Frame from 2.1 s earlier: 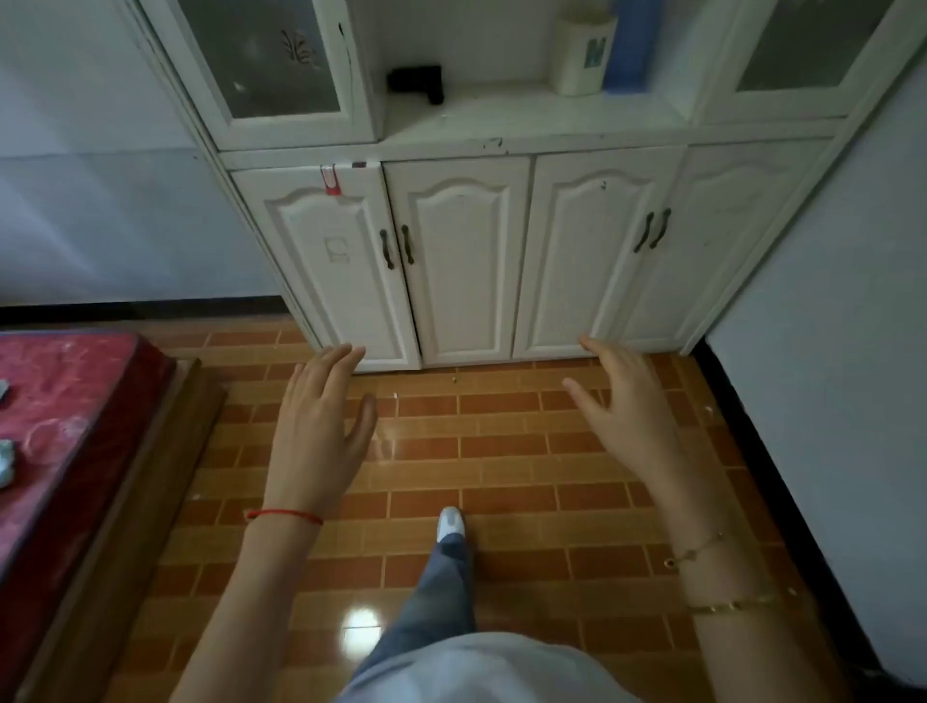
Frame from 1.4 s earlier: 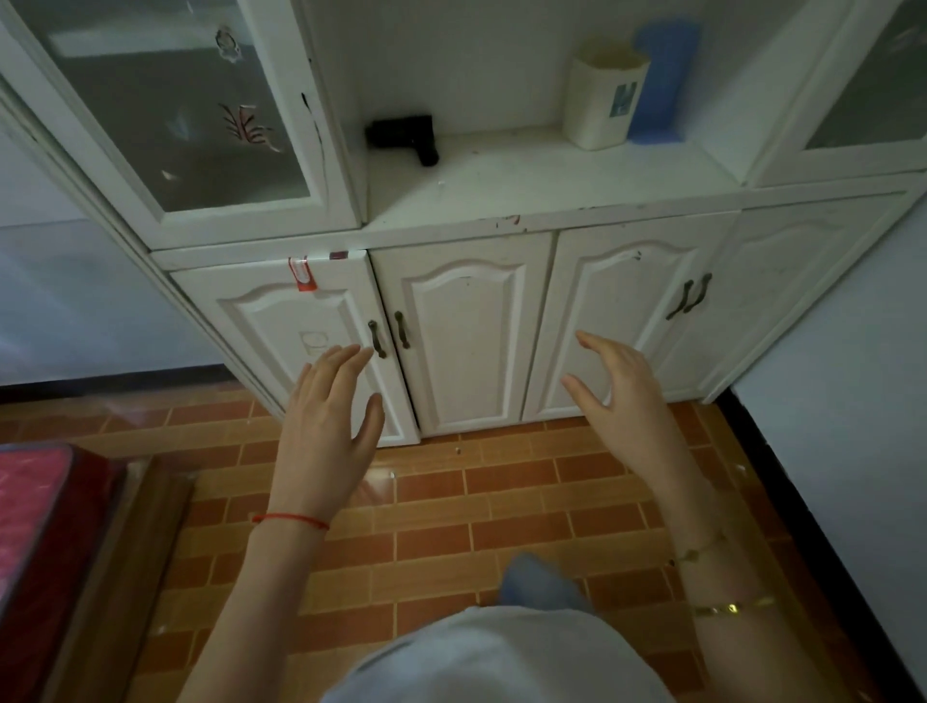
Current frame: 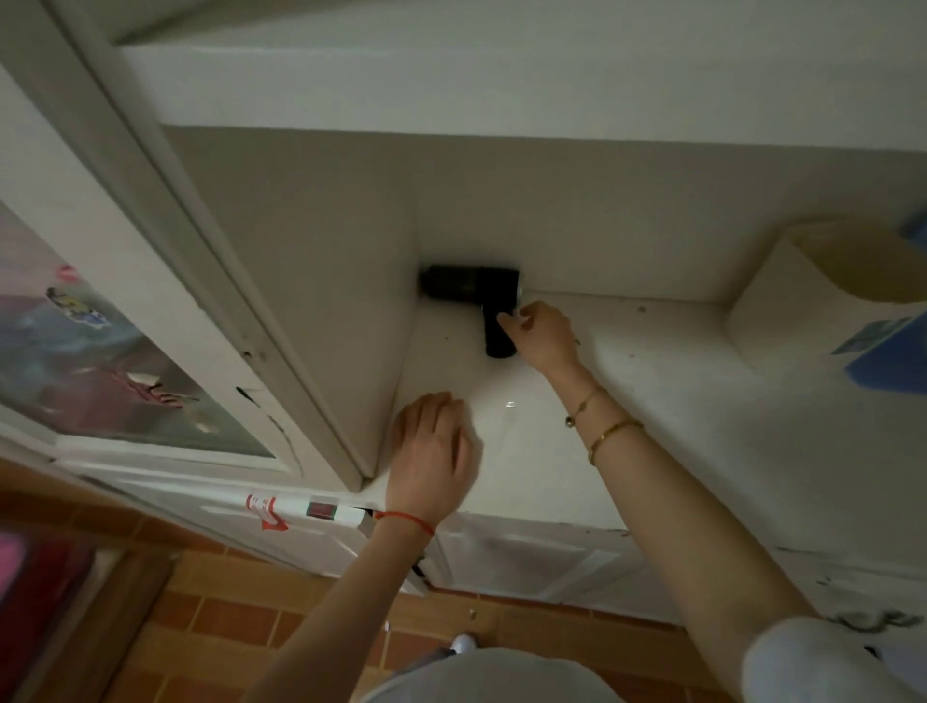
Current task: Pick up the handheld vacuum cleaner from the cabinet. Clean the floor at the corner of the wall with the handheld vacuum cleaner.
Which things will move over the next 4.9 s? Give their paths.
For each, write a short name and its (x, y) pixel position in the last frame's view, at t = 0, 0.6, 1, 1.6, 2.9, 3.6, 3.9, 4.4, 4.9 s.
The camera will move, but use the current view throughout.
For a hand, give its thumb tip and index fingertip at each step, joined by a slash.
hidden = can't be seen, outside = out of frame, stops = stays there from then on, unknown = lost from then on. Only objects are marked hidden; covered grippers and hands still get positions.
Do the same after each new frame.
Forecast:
black handheld vacuum cleaner: (482, 290) (483, 288) (533, 314) (777, 540) outside outside outside outside outside
left hand: (460, 437)/(461, 417) (458, 442)/(459, 416) (460, 444)/(465, 427) (603, 530)/(623, 514) outside outside outside outside outside
right hand: (500, 316)/(517, 327) (482, 295)/(498, 312) (531, 343)/(523, 344) (739, 586)/(742, 575) outside outside outside outside outside

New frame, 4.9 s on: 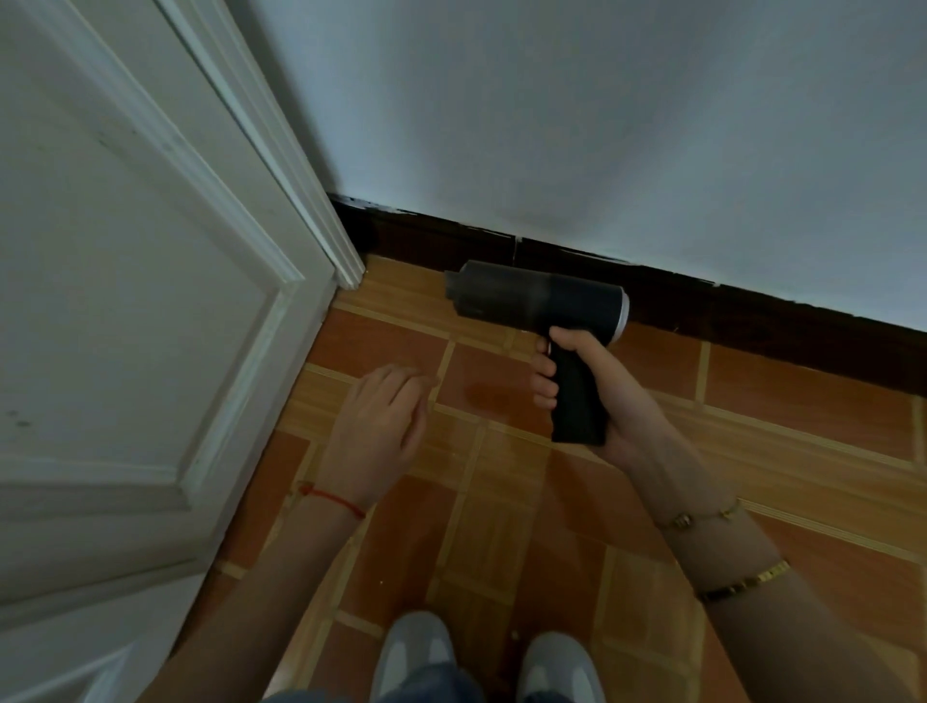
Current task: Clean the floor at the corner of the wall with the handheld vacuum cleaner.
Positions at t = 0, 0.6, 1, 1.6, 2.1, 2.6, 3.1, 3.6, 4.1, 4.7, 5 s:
black handheld vacuum cleaner: (550, 307) (520, 324) (475, 342) (403, 312) (367, 293) (347, 318) (419, 262) (469, 265) (583, 290) (592, 303) (592, 309)
left hand: (419, 401)/(428, 386) (401, 421)/(409, 404) (405, 430)/(402, 399) (404, 430)/(404, 397) (404, 430)/(403, 395) (406, 430)/(404, 394) (403, 429)/(403, 397) (404, 431)/(403, 400) (412, 421)/(408, 400) (415, 425)/(411, 388) (415, 425)/(411, 389)
right hand: (542, 335)/(540, 352) (513, 346)/(509, 366) (459, 358)/(471, 384) (392, 328)/(408, 319) (352, 310)/(370, 311) (336, 337)/(349, 320) (394, 272)/(427, 254) (445, 278)/(477, 253) (563, 303)/(592, 282) (570, 319)/(607, 289) (571, 322)/(602, 298)

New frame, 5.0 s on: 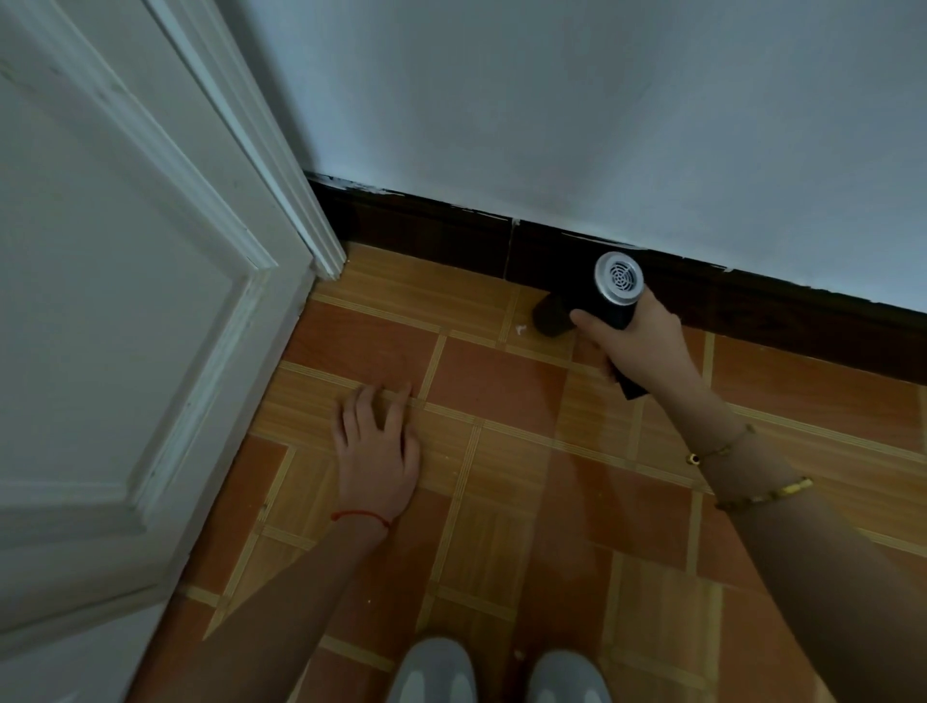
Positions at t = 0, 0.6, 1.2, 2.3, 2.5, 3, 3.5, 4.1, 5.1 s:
black handheld vacuum cleaner: (597, 297) (589, 293) (400, 257) (528, 272) (554, 308) (487, 428) (577, 401) (668, 483) (705, 339)
left hand: (405, 427)/(400, 387) (405, 428)/(399, 385) (404, 425)/(400, 387) (405, 427)/(400, 390) (405, 429)/(401, 388) (395, 433)/(399, 387) (430, 435)/(436, 394) (524, 425)/(531, 390) (534, 432)/(532, 391)
right hand: (575, 311)/(606, 286) (562, 302)/(598, 286) (381, 272)/(414, 235) (505, 288)/(542, 259) (532, 327)/(565, 294) (483, 462)/(484, 413) (561, 430)/(581, 382) (661, 512)/(672, 467) (680, 354)/(730, 327)

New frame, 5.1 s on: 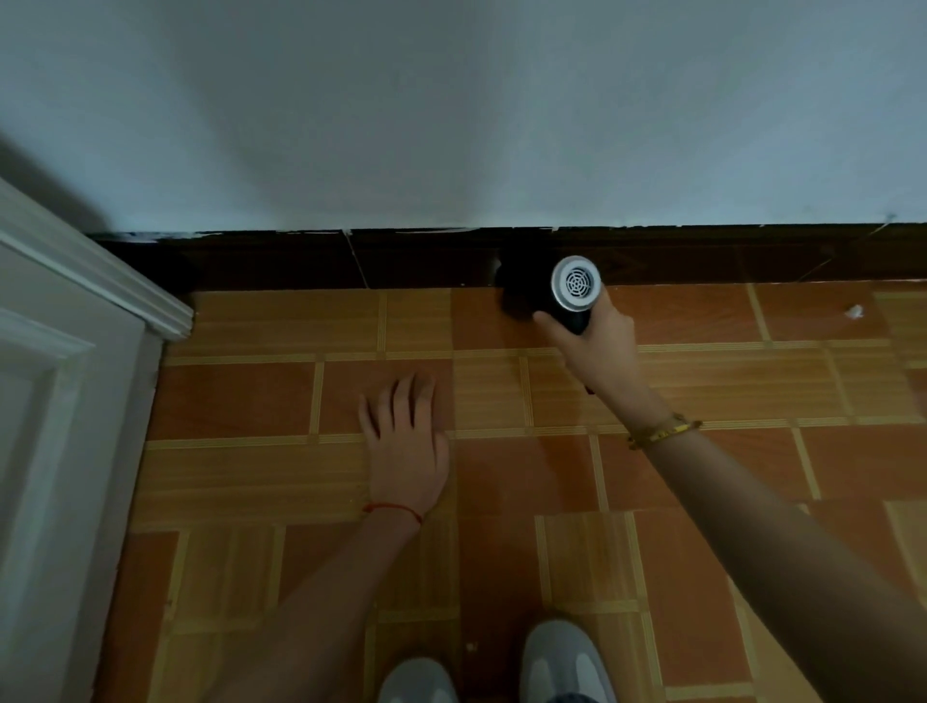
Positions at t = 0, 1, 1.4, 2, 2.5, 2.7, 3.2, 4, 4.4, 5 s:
black handheld vacuum cleaner: (556, 294) (534, 288) (560, 297) (557, 299) (594, 299) (586, 290) (628, 295) (713, 295) (741, 295) (741, 297)
left hand: (433, 427)/(424, 387) (434, 426)/(425, 386) (435, 426)/(424, 387) (433, 429)/(425, 388) (435, 427)/(424, 387) (432, 426)/(423, 386) (510, 402)/(509, 369) (549, 405)/(542, 370) (551, 403)/(542, 369) (601, 409)/(585, 372)
right hand: (536, 315)/(575, 276) (519, 310)/(554, 267) (544, 318)/(586, 278) (539, 318)/(580, 280) (573, 318)/(614, 283) (564, 312)/(605, 279) (609, 314)/(644, 284) (692, 308)/(736, 282) (723, 307)/(760, 281) (727, 315)/(760, 282)

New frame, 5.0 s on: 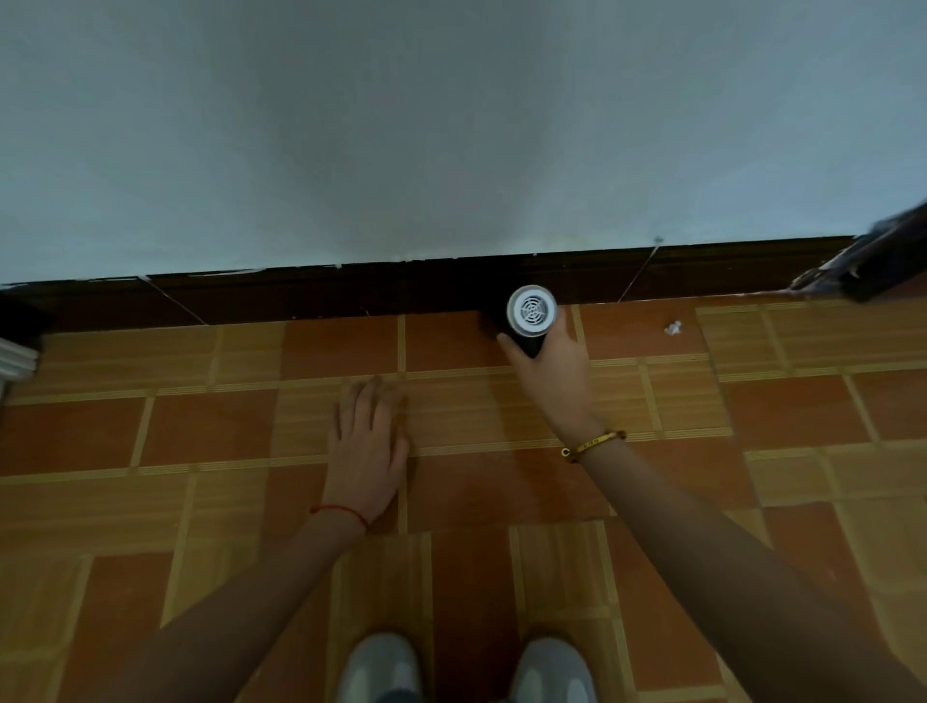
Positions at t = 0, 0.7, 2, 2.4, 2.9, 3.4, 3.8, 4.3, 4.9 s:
black handheld vacuum cleaner: (519, 319) (526, 324) (590, 324) (613, 325) (642, 346) (634, 338) (603, 329) (758, 326) (757, 314)
left hand: (397, 431)/(393, 395) (440, 415)/(432, 379) (438, 417)/(431, 379) (439, 416)/(431, 379) (442, 415)/(435, 380) (501, 404)/(501, 375) (497, 406)/(498, 375) (562, 397)/(560, 364) (575, 404)/(574, 370)
right hand: (501, 337)/(541, 304) (509, 342)/(545, 307) (566, 338)/(612, 307) (587, 337)/(635, 313) (618, 361)/(670, 330) (611, 352)/(645, 325) (589, 344)/(617, 307) (731, 339)/(760, 325) (734, 327)/(761, 307)

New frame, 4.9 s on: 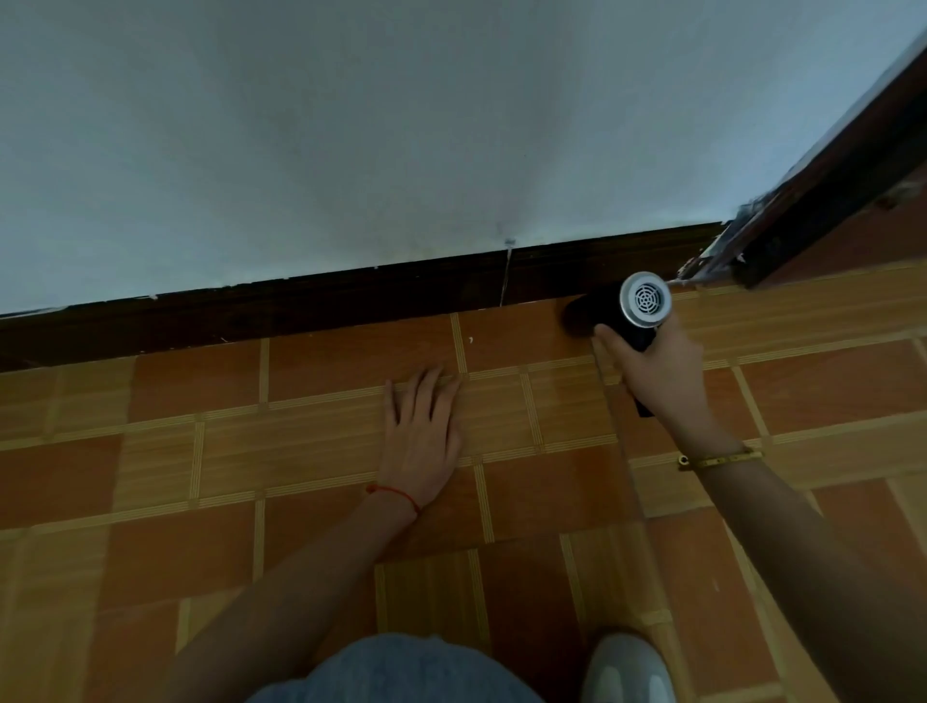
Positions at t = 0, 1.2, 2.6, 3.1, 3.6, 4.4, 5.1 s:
black handheld vacuum cleaner: (623, 312) (497, 329) (487, 338) (495, 321) (470, 333) (514, 296) (552, 305)
left hand: (452, 420)/(453, 382) (428, 442)/(417, 399) (426, 442)/(416, 399) (427, 443)/(417, 401) (426, 442)/(416, 400) (425, 442)/(417, 400) (486, 400)/(480, 366)
right hand: (598, 328)/(631, 303) (487, 350)/(509, 309) (475, 363)/(501, 310) (480, 345)/(510, 298) (460, 356)/(483, 301) (501, 321)/(531, 280) (535, 323)/(572, 286)

